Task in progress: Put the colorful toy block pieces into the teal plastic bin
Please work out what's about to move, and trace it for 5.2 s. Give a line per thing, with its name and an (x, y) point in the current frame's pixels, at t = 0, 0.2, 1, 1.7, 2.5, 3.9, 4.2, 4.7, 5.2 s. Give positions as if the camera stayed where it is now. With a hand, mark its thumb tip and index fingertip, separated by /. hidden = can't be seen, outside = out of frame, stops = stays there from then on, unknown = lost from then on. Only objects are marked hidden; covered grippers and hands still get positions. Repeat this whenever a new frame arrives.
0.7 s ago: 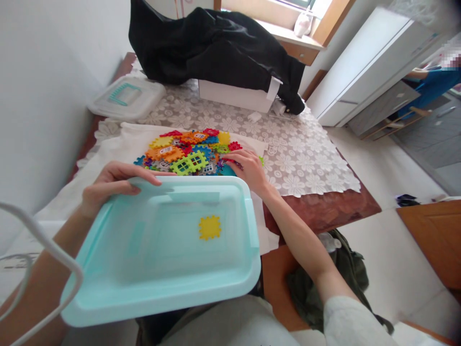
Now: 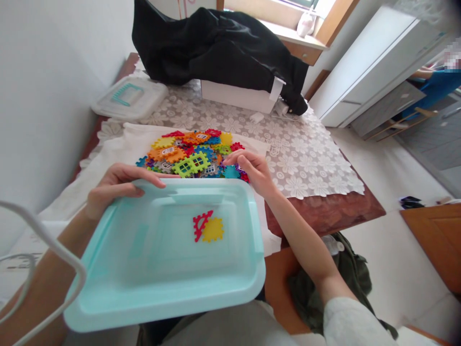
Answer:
teal plastic bin: (173, 249) (173, 250) (176, 250) (176, 251) (174, 250) (183, 251) stops
gray block piece with white window: hidden hidden (212, 171) (216, 171) (183, 221) stops
blue square block piece: hidden hidden hidden hidden hidden (221, 162) (222, 165) (224, 161) (200, 219)
blue square block piece: hidden hidden hidden hidden hidden (231, 166) (231, 168) (236, 163) (222, 222)
left hand: (147, 192)/(159, 186) (150, 194)/(161, 188) (152, 193)/(165, 188) (152, 193)/(165, 188) (151, 193)/(162, 187) (155, 196)/(168, 190) stops
right hand: (236, 159)/(223, 166) (219, 174)/(219, 156) (234, 159)/(234, 158) (220, 172)/(218, 171) (226, 170)/(217, 175) (222, 167)/(226, 166) (218, 172)/(228, 168) (224, 164)/(230, 162) (243, 173)/(226, 174)

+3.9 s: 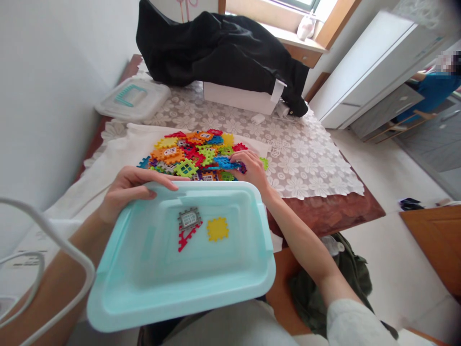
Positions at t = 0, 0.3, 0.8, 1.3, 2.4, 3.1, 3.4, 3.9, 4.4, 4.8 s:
blue square block piece: (223, 162) (224, 165) (226, 162) (203, 218) stops
blue square block piece: (233, 166) (233, 169) (238, 164) (225, 222) stops
solid gray square block piece: hidden hidden hidden hidden (234, 167) (237, 165) (241, 160) (241, 159) (244, 161) hidden
right hand: (224, 167)/(228, 166) (221, 172)/(230, 169) (227, 165)/(232, 162) (246, 173)/(229, 174) (223, 171)/(223, 160) (229, 163)/(227, 165) (238, 152)/(235, 154) (235, 163)/(234, 152) (242, 160)/(235, 153) (237, 163)/(235, 156)

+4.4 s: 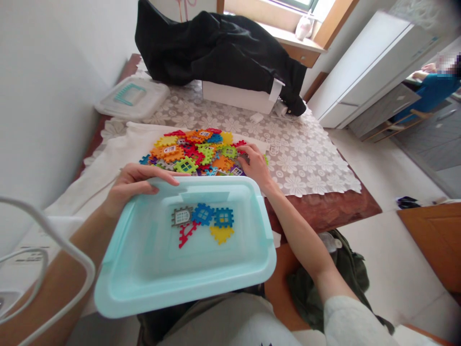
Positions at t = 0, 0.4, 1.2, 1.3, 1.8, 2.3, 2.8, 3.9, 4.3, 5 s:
solid gray square block piece: (243, 160) hidden hidden hidden (237, 168) (239, 167) (243, 157) (232, 232) stops
right hand: (240, 158)/(234, 151) (236, 161)/(234, 155) (236, 161)/(238, 151) (237, 160)/(236, 156) (237, 162)/(229, 158) (241, 160)/(231, 157) (246, 152)/(241, 148) (242, 169)/(245, 159) (258, 183)/(250, 171) (241, 163)/(236, 147)

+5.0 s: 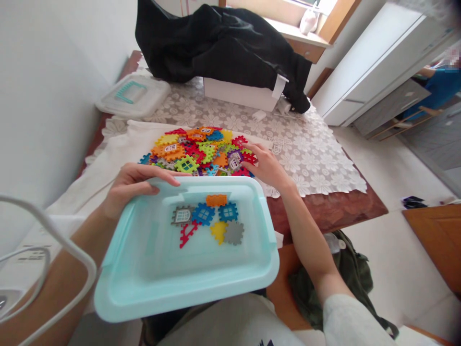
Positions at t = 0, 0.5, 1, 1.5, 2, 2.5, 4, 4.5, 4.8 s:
gray block piece with white window: (235, 161) (235, 161) (236, 165) (235, 166) (235, 166) (245, 172) (212, 225) stops
red block piece: hidden hidden hidden (248, 167) (246, 168) (251, 166) (213, 203) stops
purple block piece with white window: hidden (234, 155) (234, 155) (234, 155) (234, 155) (234, 155) (238, 170) (226, 228) (226, 228)
right hand: (243, 162)/(237, 145) (249, 164)/(247, 157) (248, 163)/(243, 158) (245, 169)/(240, 168) (238, 164)/(238, 149) (250, 161)/(249, 155) (255, 183)/(242, 175) (239, 169)/(237, 157) (238, 158)/(241, 151)

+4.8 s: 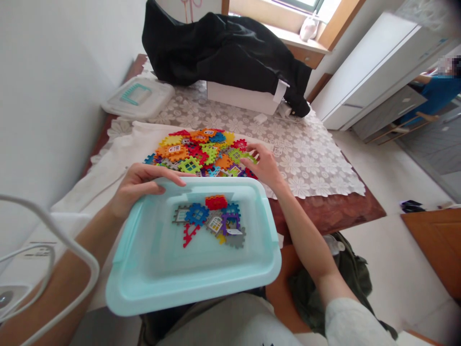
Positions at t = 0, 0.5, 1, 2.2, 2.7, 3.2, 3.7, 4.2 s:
lime green block piece: (236, 156) (235, 155) (246, 152) (212, 224) stops
lime green block piece: (249, 159) (244, 157) (254, 149) (236, 211) stops
red square block piece: (240, 145) (240, 145) (240, 145) (240, 145) (240, 145) (242, 148) (241, 151) (215, 218)
red square block piece: hidden hidden hidden (253, 174) (253, 174) (245, 150) (245, 155) (224, 191)
right hand: (239, 160)/(242, 152) (238, 163)/(239, 157) (242, 154)/(245, 143) unknown

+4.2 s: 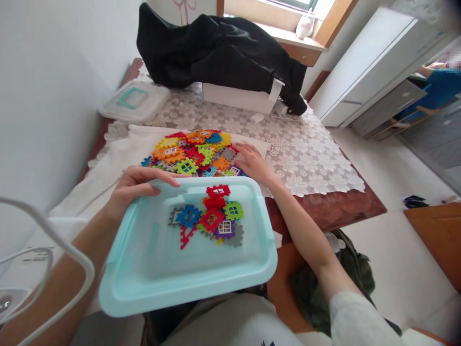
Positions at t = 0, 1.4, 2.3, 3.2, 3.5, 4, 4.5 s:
red square block piece: hidden (233, 158) (244, 156) (223, 176) (178, 215) stops
orange frame block piece: hidden hidden hidden hidden hidden (231, 165) (231, 152)
purple block piece with white window: hidden hidden hidden hidden (236, 171) (239, 168) (241, 160)
right hand: (234, 160)/(230, 148) (235, 166)/(232, 157) (241, 163)/(243, 157) (245, 193)/(224, 157) (249, 151)/(228, 152) (231, 172)/(229, 166) (238, 160)/(238, 150)

